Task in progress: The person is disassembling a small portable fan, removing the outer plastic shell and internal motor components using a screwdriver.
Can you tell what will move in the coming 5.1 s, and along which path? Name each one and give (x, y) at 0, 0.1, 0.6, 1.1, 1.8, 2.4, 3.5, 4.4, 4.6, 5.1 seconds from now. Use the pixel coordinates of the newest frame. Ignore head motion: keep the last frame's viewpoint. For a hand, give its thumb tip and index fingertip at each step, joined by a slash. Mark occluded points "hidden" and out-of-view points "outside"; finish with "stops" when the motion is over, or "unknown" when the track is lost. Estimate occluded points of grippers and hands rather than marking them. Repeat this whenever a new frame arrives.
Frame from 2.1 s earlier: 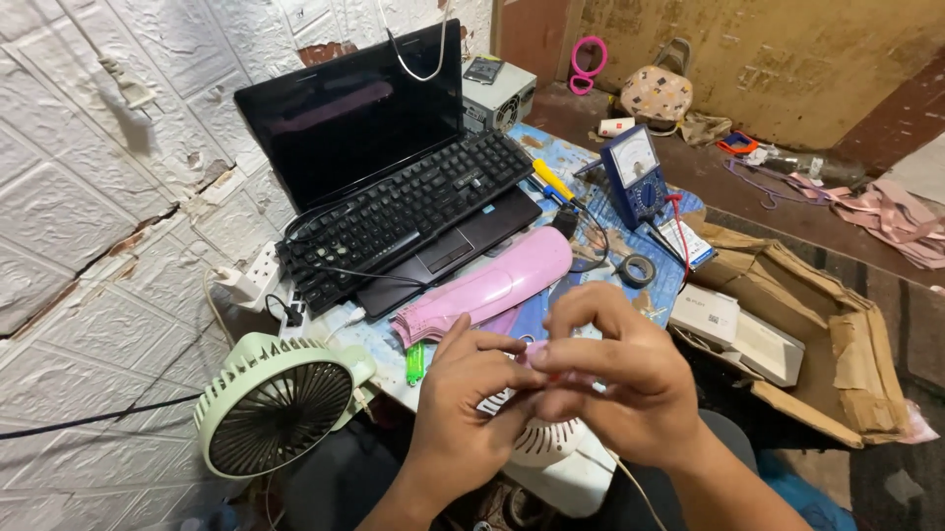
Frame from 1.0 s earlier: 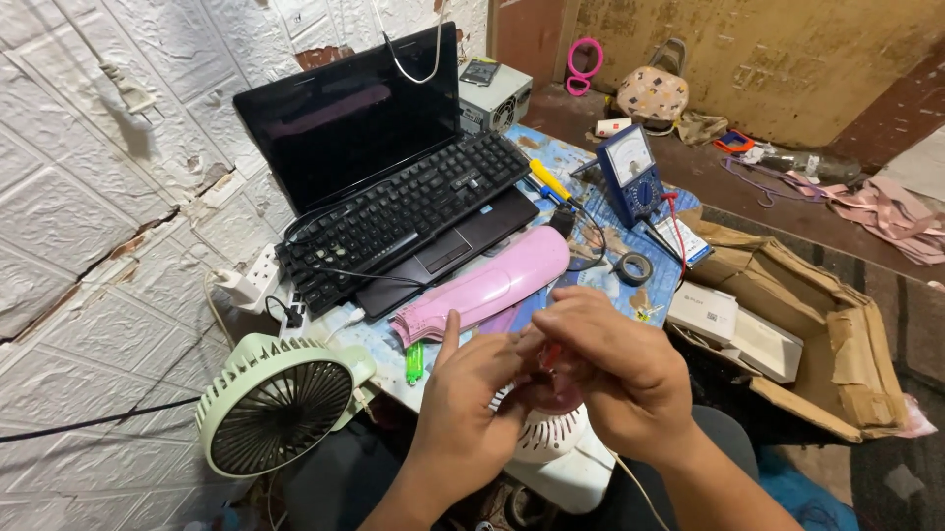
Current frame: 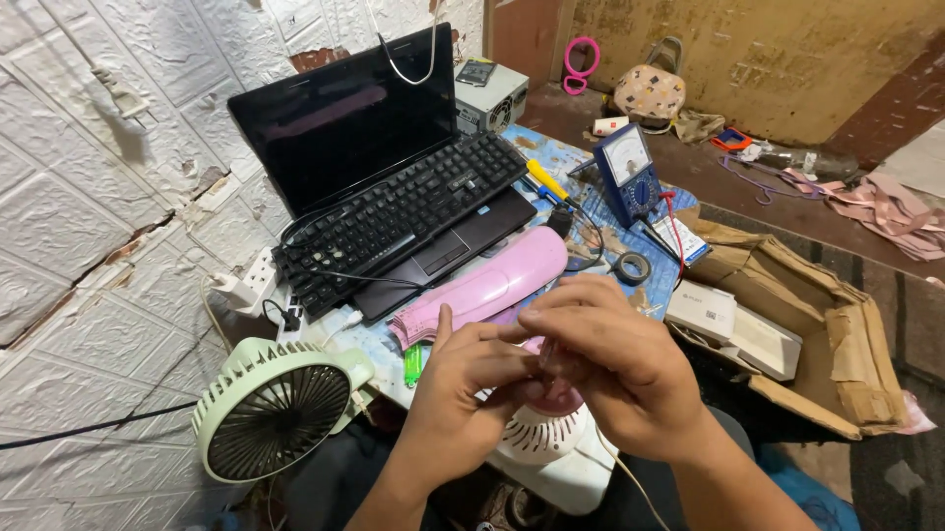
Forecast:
pink fan cap with hanging hook: (554, 389) (552, 386) (553, 381) (559, 366) (553, 386) (554, 377) stops
small red-handled screwdriver: (549, 355) (548, 357) (546, 352) (542, 350) (540, 347) (557, 302) (556, 304) (554, 309) (558, 315) (553, 304)
left hand: (544, 390)/(547, 385) (543, 390)/(545, 385) (545, 390)/(543, 381) (551, 389)/(537, 385) (537, 386)/(543, 370) (548, 344)/(553, 329) (550, 337)/(557, 328) (545, 337)/(557, 324) (545, 336)/(550, 335) (547, 336)/(547, 334)
right hand: (560, 359)/(526, 320) (563, 387)/(523, 323) (561, 388)/(532, 317) (553, 390)/(532, 317) (546, 376)/(519, 319) (566, 308)/(546, 272) (544, 326)/(544, 284) (562, 308)/(532, 285) (552, 320)/(533, 297) (565, 315)/(541, 278)

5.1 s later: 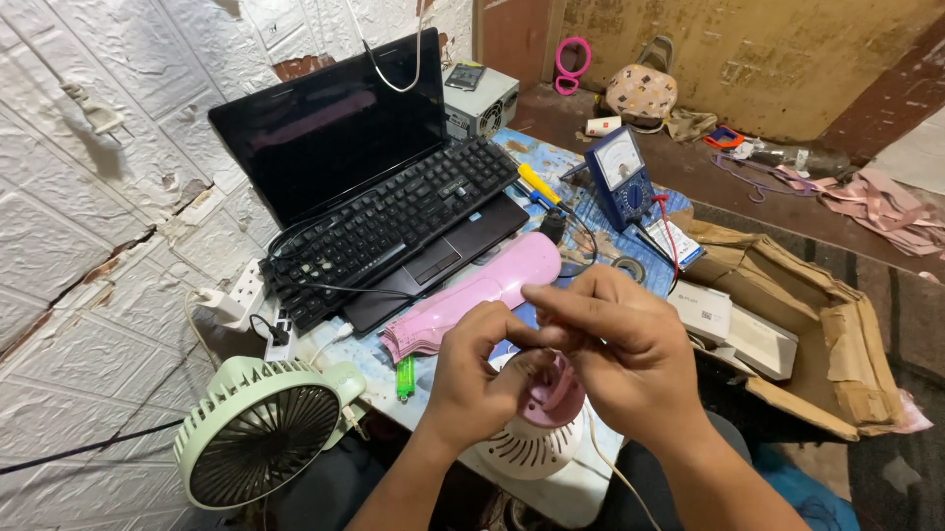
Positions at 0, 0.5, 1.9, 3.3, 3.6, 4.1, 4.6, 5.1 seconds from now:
right hand: (556, 331)/(530, 294) (572, 334)/(539, 293) (539, 336)/(540, 310) (538, 337)/(543, 269) (552, 328)/(526, 297) (525, 340)/(508, 301) (520, 339)/(517, 292) (538, 331)/(518, 280)

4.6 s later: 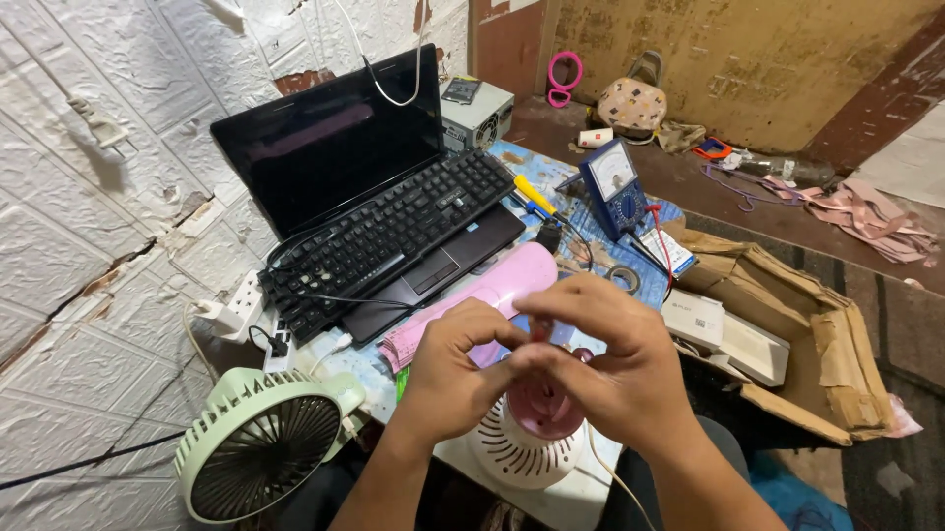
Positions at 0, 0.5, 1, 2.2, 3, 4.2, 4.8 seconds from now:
pink fan cap with hanging hook: (545, 404) (545, 405) (544, 403) (544, 405) (545, 394) (560, 373) (562, 388)
small red-handled screwdriver: (540, 329) (540, 324) (534, 329) (523, 329) (674, 283) (608, 325) (606, 342)
left hand: (541, 356)/(529, 357) (529, 359)/(535, 347) (523, 368)/(545, 340) (539, 353)/(517, 357) (563, 457)/(529, 339) (559, 444)/(522, 337) (579, 441)/(547, 351)
right hand: (522, 345)/(518, 299) (539, 338)/(520, 288) (562, 342)/(515, 289) (519, 350)/(509, 293) (640, 315)/(640, 238) (575, 320)/(565, 331) (584, 370)/(580, 353)

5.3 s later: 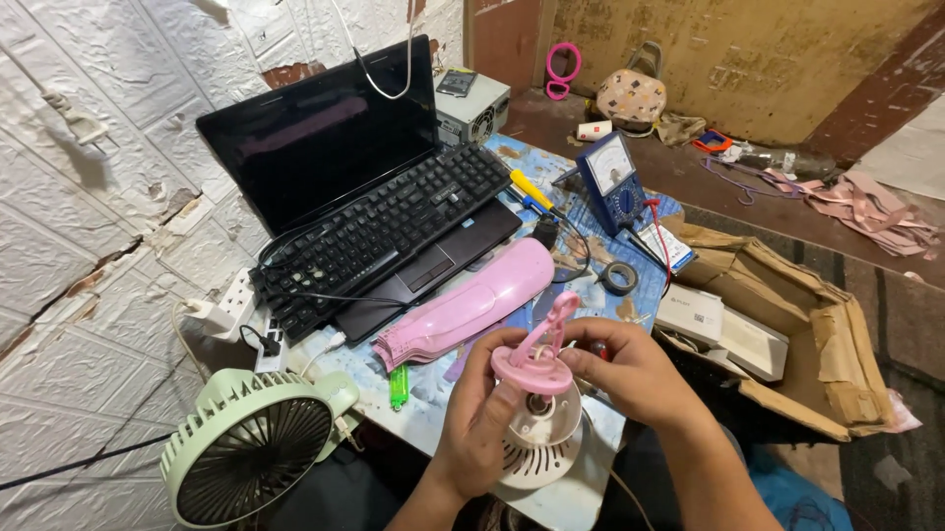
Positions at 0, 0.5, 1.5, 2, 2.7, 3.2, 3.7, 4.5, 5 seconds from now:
white fan motor housing: (537, 434) (537, 431) (526, 423) (576, 412) (558, 291) (529, 363) (530, 385) (533, 396) (536, 382)
pink fan cap with hanging hook: (534, 363) (528, 354) (512, 319) (544, 264) (494, 202) (521, 276) (541, 314) (555, 335) (558, 308)
small red-handled screwdriver: (602, 353) (601, 355) hidden hidden hidden hidden (676, 338) (627, 310) (628, 308)
beige power cord: (620, 484) (623, 486) (555, 365) (593, 315) (518, 389) (660, 303) (665, 409) (668, 410) (644, 390)
left hand: (514, 380)/(526, 336) (505, 363)/(524, 343) (468, 313)/(508, 318) (491, 250)/(578, 270) (457, 219)/(508, 201) (497, 285)/(515, 275) (514, 334)/(536, 297) (539, 368)/(563, 307) (536, 310)/(546, 302)
right hand: (561, 355)/(548, 343) (564, 357)/(551, 351) (572, 370)/(572, 375) (567, 357)/(549, 355) (522, 413)/(512, 392) (724, 329)/(686, 343) (649, 334)/(660, 318) (576, 302)/(565, 291) (581, 298)/(571, 295)

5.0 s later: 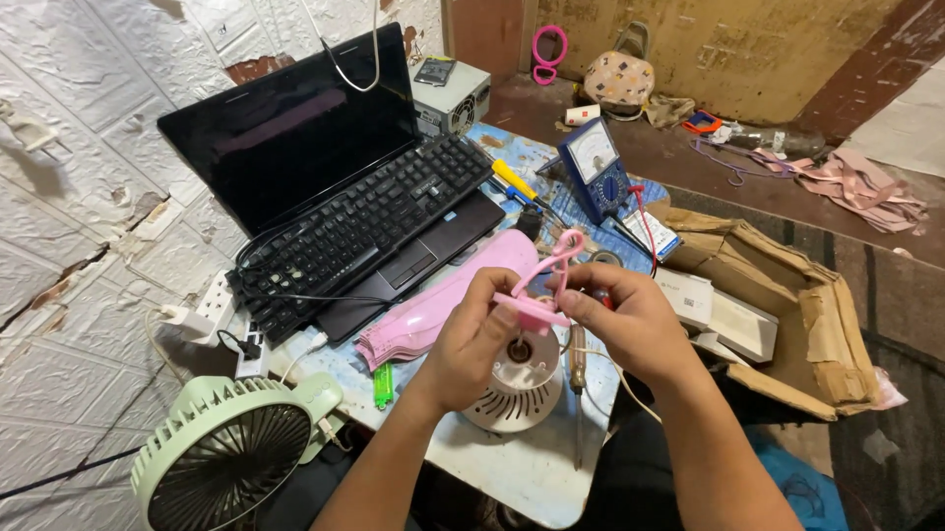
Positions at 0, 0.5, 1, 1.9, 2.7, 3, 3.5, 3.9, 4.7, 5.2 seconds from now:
pink fan cap with hanging hook: (534, 304) (541, 301) (549, 312) (536, 319) (558, 288) (577, 267) (588, 290) (585, 286) (599, 286) (586, 301)
small red-handled screwdriver: (605, 301) hidden hidden hidden hidden (649, 325) (607, 346) (606, 349) (616, 349) (583, 361)
beige power cord: (623, 383) (570, 360) (564, 377) hidden (613, 343) (583, 329) (690, 410) (690, 410) (705, 405) (703, 405)
left hand: (510, 307)/(523, 298) (505, 299)/(525, 284) (542, 371)/(517, 266) (522, 359)/(532, 272) (552, 325)/(548, 236) (608, 295)/(579, 232) (596, 328)/(580, 245) (588, 328)/(565, 259) (597, 329)/(573, 277) (561, 289)/(568, 296)
right hand: (558, 293)/(548, 290) (564, 290)/(553, 297) (579, 310)/(569, 309) (588, 302)/(582, 302) (638, 259)/(607, 256) (641, 276)/(585, 232) (612, 285)/(576, 252) (615, 293)/(589, 257) (637, 292)/(624, 291) (617, 298)/(595, 274)

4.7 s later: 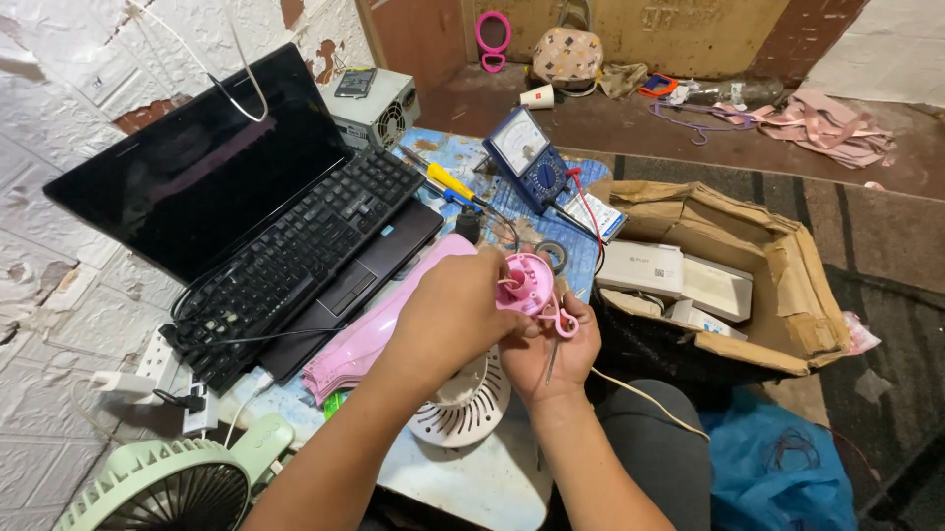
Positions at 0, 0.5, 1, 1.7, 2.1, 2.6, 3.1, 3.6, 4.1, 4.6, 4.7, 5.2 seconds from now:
pink fan cap with hanging hook: (527, 285) (525, 299) (525, 306) (503, 284) (483, 287) (472, 285) (465, 284) (479, 298) (499, 310) (528, 335) (529, 332) (510, 310)
small red-handled screwdriver: (554, 347) (533, 360) (512, 364) (556, 320) (565, 303) (577, 283) (589, 262) (567, 321) hidden hidden hidden hidden
beige power cord: (642, 394) (644, 393) (642, 395) (654, 400) (617, 371) (581, 342) (552, 320) (514, 301) (479, 370) stops
left hand: (528, 330)/(500, 279) (491, 293)/(504, 297) (494, 303)/(508, 300) (527, 305)/(495, 272) (498, 309)/(476, 277) (485, 304)/(466, 275) (476, 315)/(469, 260) (481, 323)/(477, 260) (457, 435)/(441, 288) (486, 433)/(463, 357) (486, 435)/(464, 360) (487, 426)/(449, 331)
right hand: (568, 284)/(554, 286) (558, 290)/(535, 269) (553, 283)/(526, 265) (554, 272)/(533, 264) (504, 315)/(499, 307) (518, 288)/(496, 276) (567, 247)/(561, 237) (515, 352)/(511, 263) (511, 352)/(501, 291) (533, 377)/(527, 308) (535, 374)/(526, 308) (518, 348)/(507, 313)

